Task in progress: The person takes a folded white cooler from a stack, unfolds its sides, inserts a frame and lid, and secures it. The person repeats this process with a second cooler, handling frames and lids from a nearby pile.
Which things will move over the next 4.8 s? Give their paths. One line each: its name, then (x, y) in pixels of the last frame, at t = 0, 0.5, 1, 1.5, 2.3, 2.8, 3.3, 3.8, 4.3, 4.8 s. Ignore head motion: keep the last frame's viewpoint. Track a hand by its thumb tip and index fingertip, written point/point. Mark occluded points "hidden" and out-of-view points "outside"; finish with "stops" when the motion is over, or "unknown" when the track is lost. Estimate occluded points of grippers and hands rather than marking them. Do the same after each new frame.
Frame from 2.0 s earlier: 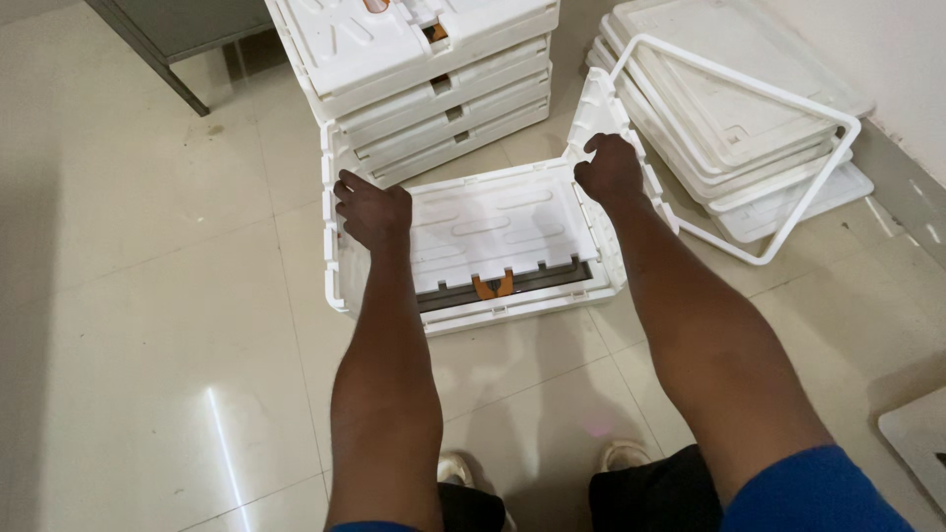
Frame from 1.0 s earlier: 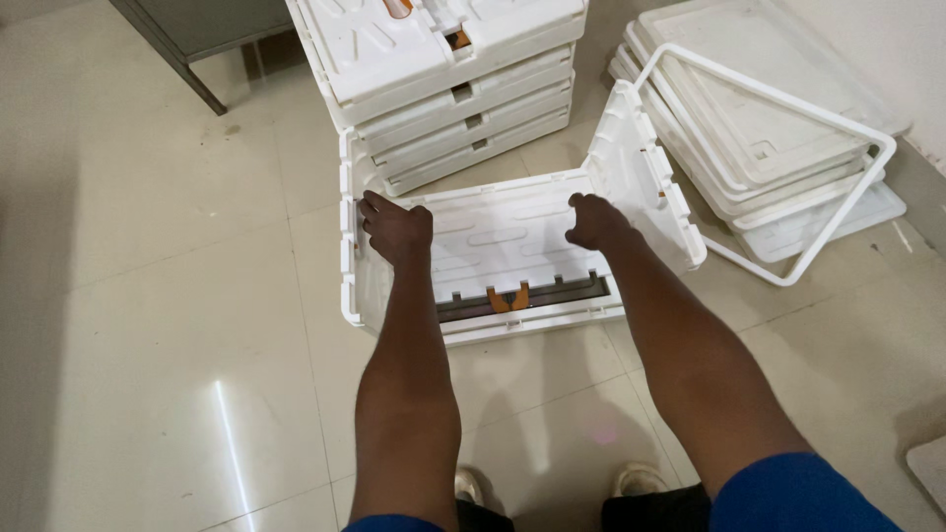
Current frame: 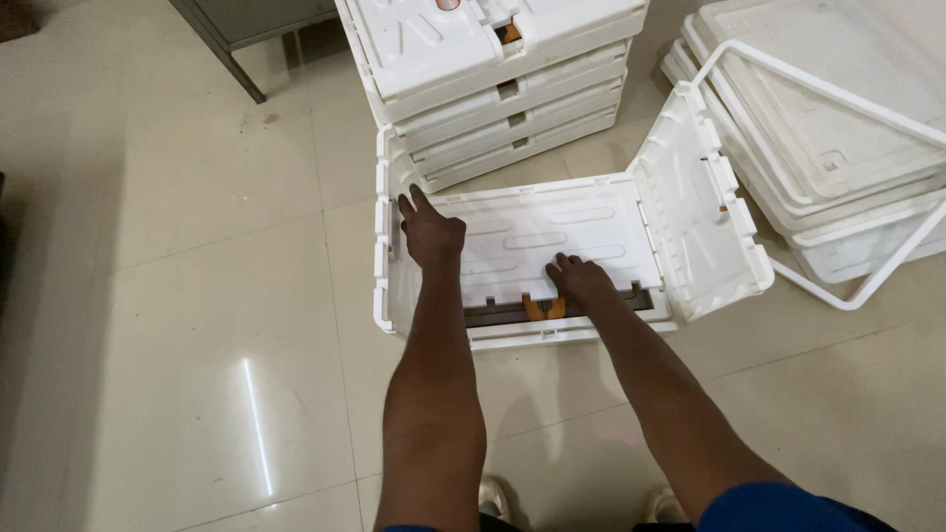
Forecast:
white folding cooler with orange door handles: (556, 248) (559, 246) (565, 251) (579, 275) (576, 266) (575, 260) stops
left hand: (447, 228)/(409, 186) (441, 223)/(412, 193) (429, 212)/(402, 179) (426, 206)/(406, 187) (406, 201)/(390, 183) (408, 203)/(393, 188) (426, 200)/(402, 171) (507, 193)/(523, 137) (542, 199)/(553, 148) (539, 191)/(551, 147)
right hand: (572, 292)/(555, 271) (576, 284)/(562, 256) (584, 249)/(568, 229) (594, 247)/(576, 226) (594, 160)/(595, 152) (596, 148)/(600, 138) (601, 154)/(601, 126) (657, 153)/(644, 135) (741, 169)/(738, 138) (730, 165)/(729, 134)

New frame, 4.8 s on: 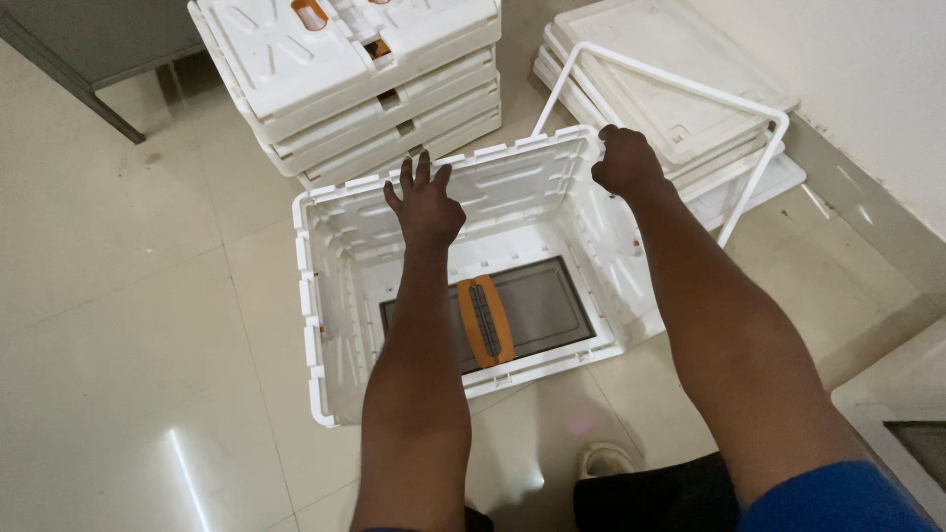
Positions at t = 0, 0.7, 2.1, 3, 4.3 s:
white folding cooler with orange door handles: (482, 266) (477, 256) (495, 224) (519, 231) (457, 176)
left hand: (440, 209)/(445, 166) (330, 230)/(316, 229) (446, 249)/(431, 205) (434, 253)/(419, 212) (288, 238)/(280, 220)
right hand: (607, 165)/(603, 138) (606, 167)/(612, 161) (489, 256)/(489, 238) (466, 285)/(461, 252) (427, 211)/(410, 172)

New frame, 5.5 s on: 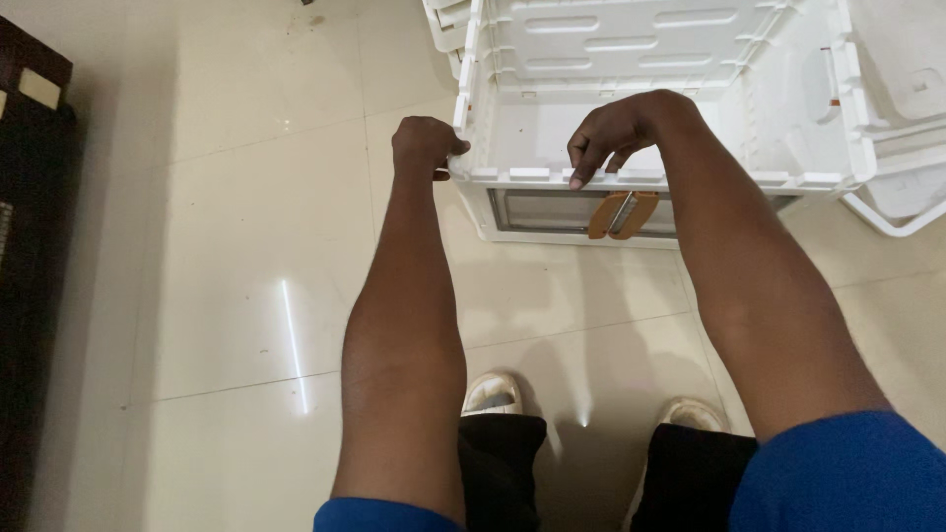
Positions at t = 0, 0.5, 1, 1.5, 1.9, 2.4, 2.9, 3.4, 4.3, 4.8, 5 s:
white folding cooler with orange door handles: (650, 118) (675, 131) (654, 160) (669, 164) (667, 160) (685, 166) (679, 163) (700, 161) (683, 177) stops
white rectangular plastic frame: (894, 118) (894, 118) (894, 118) (894, 118) (894, 118) (894, 118) (894, 118) (894, 118) (894, 118) (894, 118) outside
left hand: (466, 146)/(450, 153) (494, 120)/(478, 107) (695, 168)/(689, 164) (715, 244)/(708, 228) (713, 216)/(699, 206) (564, 131)/(527, 97) (538, 142)/(508, 129) (554, 122)/(520, 101) (780, 128)/(744, 126) (748, 133)/(711, 130) (729, 133)/(694, 130)
right hand: (574, 188)/(591, 175) (611, 155)/(607, 165) (830, 166)/(832, 171) (874, 216)/(903, 230) (867, 197)/(893, 221) (864, 190)/(889, 167) (868, 192)/(869, 167) (876, 163)/(895, 186) (850, 250)/(848, 260) (896, 267)/(867, 268) (896, 278)/(865, 274)

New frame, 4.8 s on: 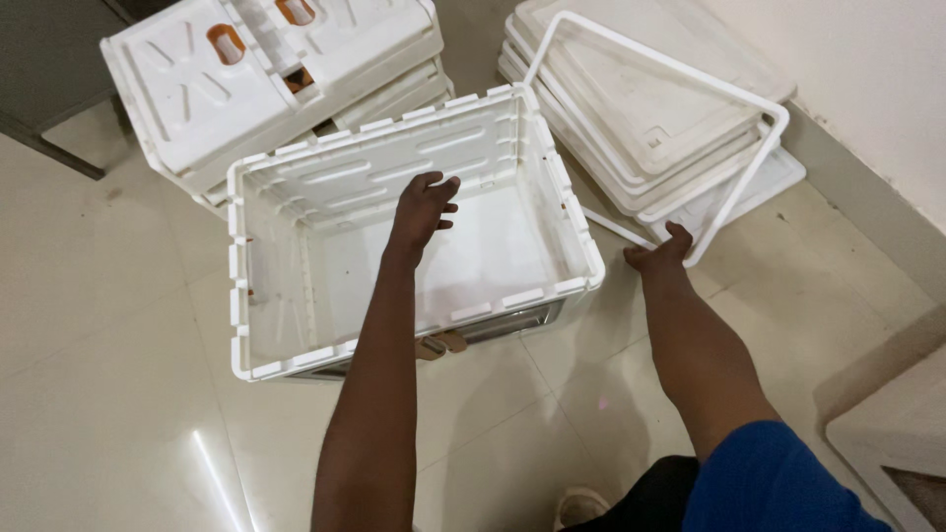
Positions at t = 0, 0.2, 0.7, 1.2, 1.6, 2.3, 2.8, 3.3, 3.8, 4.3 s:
white rectangular plastic frame: (650, 136) (647, 144) (648, 142) (696, 58) (653, 13) (337, 63) (329, 156) (350, 193) (327, 215) (325, 227)
left hand: (457, 180)/(441, 177) (444, 183)/(429, 181) (417, 191)/(405, 188) (380, 181)/(365, 174) (373, 162)/(378, 163) (330, 139)/(335, 131) (293, 193)/(291, 185) (244, 224)/(229, 229) (253, 266)/(232, 266) (258, 280)/(248, 276)
right hand: (669, 221)/(657, 224) (672, 231)/(657, 230) (672, 220)/(672, 218) (747, 131)/(756, 139) (761, 112)/(754, 114) (580, 115)/(579, 114) (553, 140)/(549, 140) (607, 149)/(615, 151) (581, 170)/(610, 163) (573, 175)/(607, 177)

